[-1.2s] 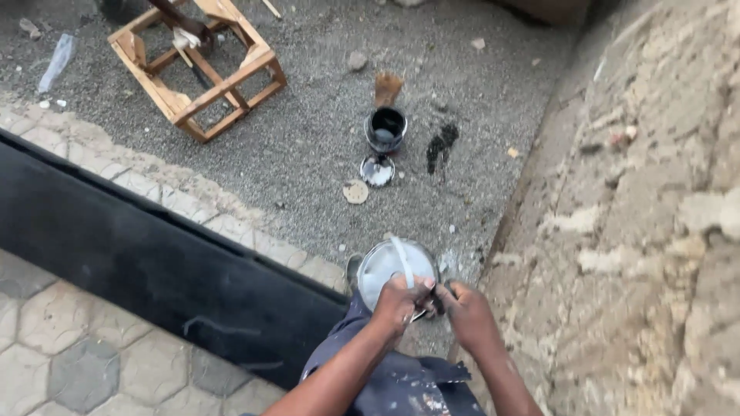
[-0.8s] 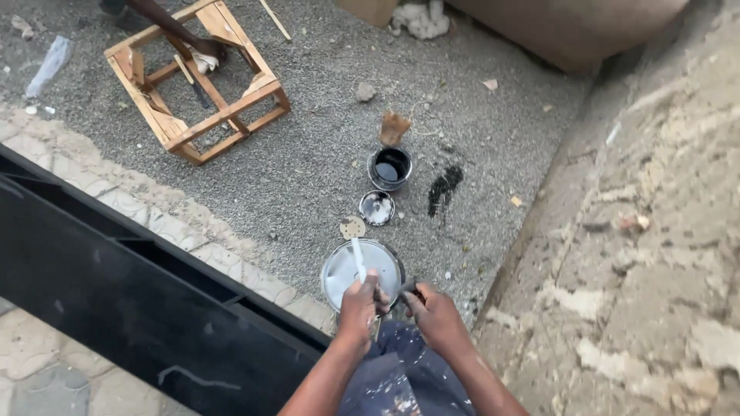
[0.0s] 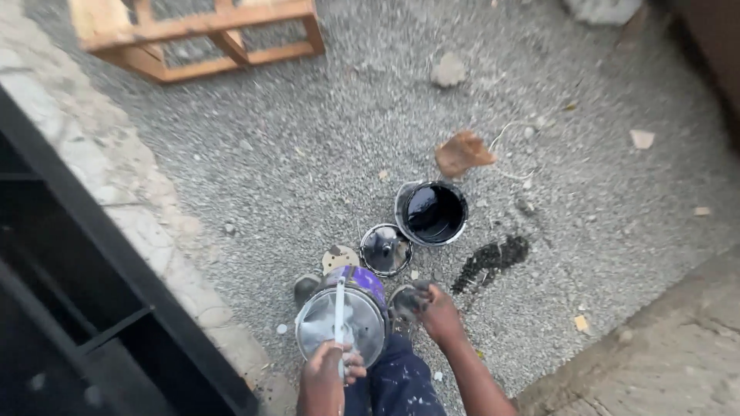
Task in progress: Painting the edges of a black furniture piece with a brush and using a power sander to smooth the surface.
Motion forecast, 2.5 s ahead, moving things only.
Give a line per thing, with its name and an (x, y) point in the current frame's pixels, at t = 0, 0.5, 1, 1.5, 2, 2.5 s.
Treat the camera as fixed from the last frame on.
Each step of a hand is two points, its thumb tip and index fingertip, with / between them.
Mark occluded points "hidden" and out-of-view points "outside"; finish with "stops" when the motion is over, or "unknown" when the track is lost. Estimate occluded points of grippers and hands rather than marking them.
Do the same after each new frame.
purple paint can with silver lid and white handle: (341, 321) (345, 277) (337, 232) stops
round metal lid stained with black paint: (385, 250) (385, 250) (387, 253) (393, 256) (437, 213) (433, 207)
small dark sandpaper piece: (422, 289) (419, 281) (416, 274) (414, 267) (399, 252) (387, 260)
left hand: (341, 351)/(351, 349) (349, 283)/(354, 296) (350, 252)/(331, 241) (375, 248)/(358, 233) (402, 252)/(401, 247) (395, 252)/(397, 251)
right hand: (418, 300)/(412, 292) (418, 271)/(425, 261) (400, 253)/(416, 249) (401, 274)/(408, 267) (421, 242)/(421, 245) (412, 229)/(421, 235)

